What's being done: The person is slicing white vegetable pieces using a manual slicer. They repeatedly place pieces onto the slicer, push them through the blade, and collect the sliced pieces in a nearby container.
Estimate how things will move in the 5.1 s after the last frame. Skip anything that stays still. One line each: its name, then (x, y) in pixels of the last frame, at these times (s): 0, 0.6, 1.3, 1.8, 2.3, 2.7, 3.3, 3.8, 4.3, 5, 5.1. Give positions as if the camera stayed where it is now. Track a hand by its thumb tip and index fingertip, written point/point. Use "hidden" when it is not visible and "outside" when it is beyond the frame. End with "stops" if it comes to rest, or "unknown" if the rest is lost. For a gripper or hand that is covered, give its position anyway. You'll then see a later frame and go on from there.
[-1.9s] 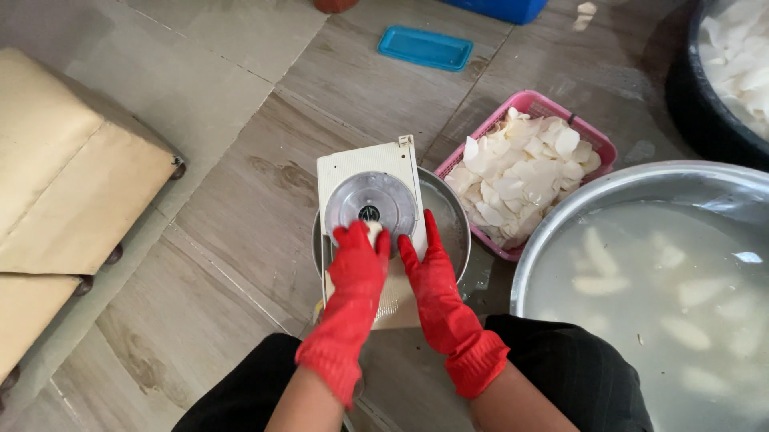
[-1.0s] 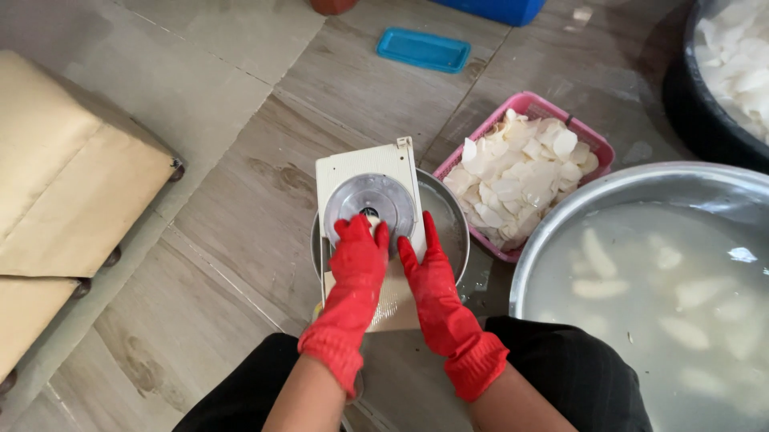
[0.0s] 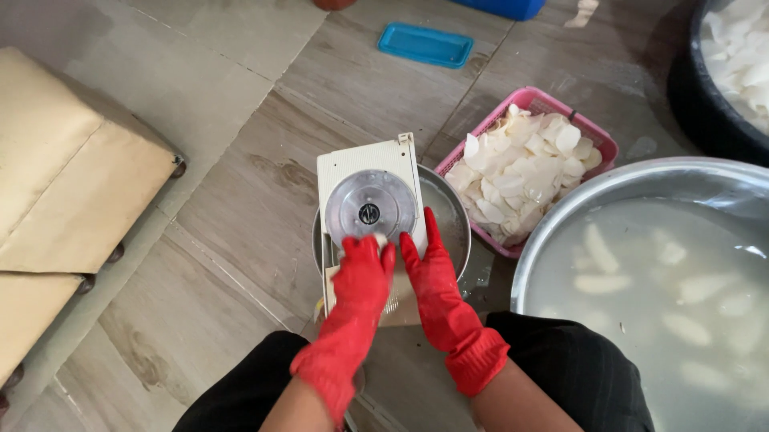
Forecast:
white slicer with round metal blade: (370, 227) (369, 228) (370, 227) (372, 231) (370, 229) (376, 242) (376, 240) stops
small peeled white vegetable chunk: (377, 244) (374, 282) (375, 221) (378, 228) (375, 219) (377, 251) (379, 303) (377, 227) (380, 236) hidden hidden
left hand: (389, 248)/(378, 251) (391, 289)/(374, 292) (388, 219)/(375, 228) (390, 227)/(377, 240) (385, 221)/(373, 225) (388, 228)/(380, 225) (395, 294)/(378, 294) (386, 227)/(375, 237) (387, 233)/(380, 249) (390, 270)/(382, 285) (386, 232)/(385, 248)

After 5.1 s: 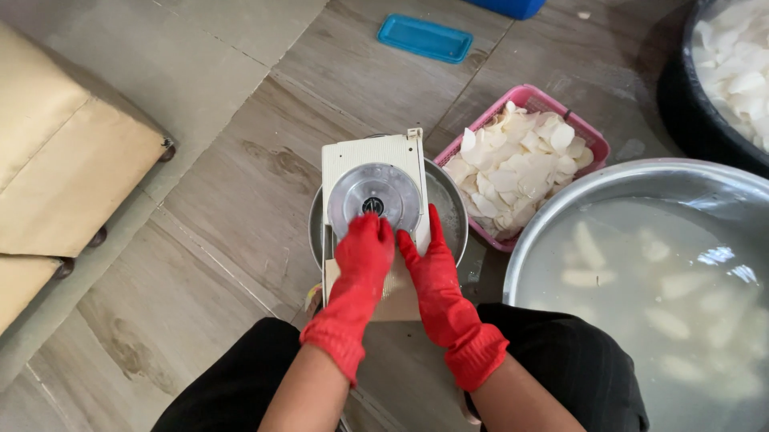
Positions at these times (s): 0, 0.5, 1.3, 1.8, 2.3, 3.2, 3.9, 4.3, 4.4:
left hand: (384, 220)/(382, 236) (378, 212)/(377, 228) (381, 243)/(381, 255) (383, 234)/(382, 245) (388, 236)/(374, 226) (389, 247)/(359, 221) (402, 268)/(403, 238) (396, 254)/(396, 230) (399, 261)/(397, 235)

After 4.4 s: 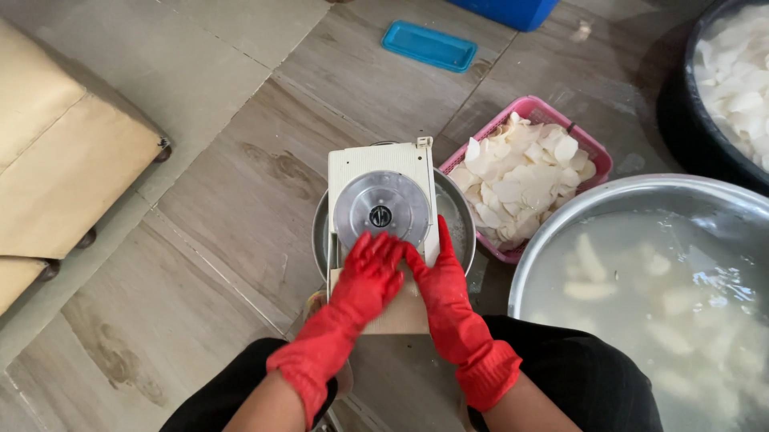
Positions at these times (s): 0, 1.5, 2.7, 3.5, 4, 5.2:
left hand: (405, 271)/(404, 245) (387, 215)/(378, 192) (401, 246)/(389, 216) (405, 272)/(396, 241) (404, 256)/(396, 229) (373, 209)/(372, 190)

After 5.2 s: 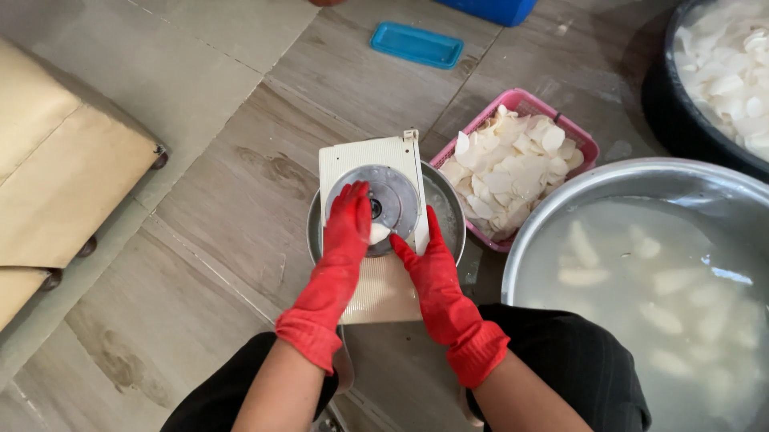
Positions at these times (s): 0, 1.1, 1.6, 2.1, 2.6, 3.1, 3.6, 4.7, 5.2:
left hand: (365, 203)/(364, 185) (388, 239)/(367, 210) (390, 224)/(368, 200) (384, 211)/(361, 189) (388, 219)/(366, 197) (396, 246)/(378, 219) (399, 246)/(383, 212) (384, 212)/(376, 187) (381, 318)/(393, 297)
right hand: (388, 234)/(426, 207) (388, 233)/(424, 210) (384, 235)/(420, 211) (387, 233)/(420, 211) (391, 231)/(422, 209) (401, 227)/(426, 210) (404, 230)/(426, 212) (404, 228)/(428, 210) (413, 243)/(436, 220)

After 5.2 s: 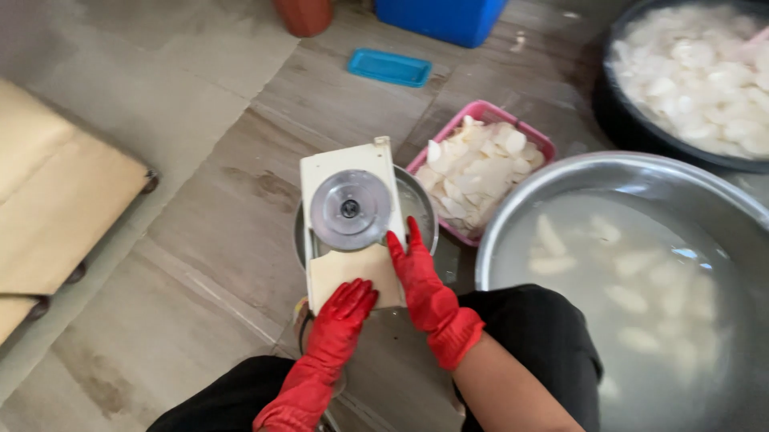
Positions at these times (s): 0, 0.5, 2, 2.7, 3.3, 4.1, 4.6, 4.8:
white slicer with round metal blade: (352, 224) (346, 226) (317, 168) (312, 165) (308, 161) (314, 170) (323, 174) (338, 202)
left hand: (365, 311)/(375, 290) (442, 193)/(446, 182) (315, 225)/(314, 166) (318, 217)/(311, 160) (309, 216)/(309, 162) (323, 223)/(317, 170) (338, 228)/(332, 177) (353, 279)/(369, 228)
right hand: (390, 239)/(411, 218) (395, 242)/(409, 231) (341, 216)/(375, 194) (387, 234)/(410, 216) (391, 231)/(408, 218) (368, 184)/(385, 175) (403, 167)/(413, 161) (479, 175)/(482, 165)

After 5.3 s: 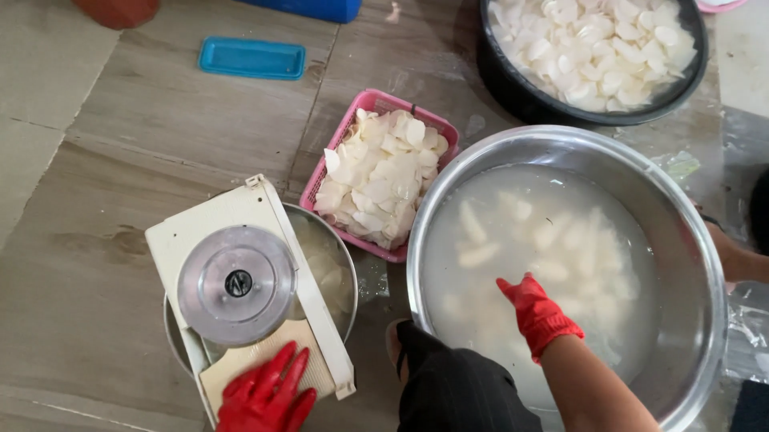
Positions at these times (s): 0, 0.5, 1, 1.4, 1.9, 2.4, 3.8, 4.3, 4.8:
white slicer with round metal blade: (245, 300) (250, 292) (249, 296) (229, 316) (234, 307) (234, 307) (236, 304) (231, 309) (230, 306)
long peeled white vegetable piece: (478, 256) (477, 252) (474, 246) (325, 245) (258, 363) (265, 340) (269, 362) (247, 321) (233, 309)
left hand: (314, 389)/(302, 349) (301, 364)/(286, 327) (306, 359)/(288, 322) (346, 271)/(300, 219) (275, 371)/(243, 340) (283, 346)/(251, 316) (289, 368)/(252, 336) (273, 328)/(235, 297) (262, 321)/(226, 291)
right hand: (498, 277)/(520, 266) (466, 271)/(476, 262) (458, 257)/(466, 249) (321, 252)/(331, 206) (276, 313)/(306, 275) (262, 310)/(290, 268) (256, 300)/(292, 261) (244, 305)/(288, 263) (243, 307)/(287, 265)

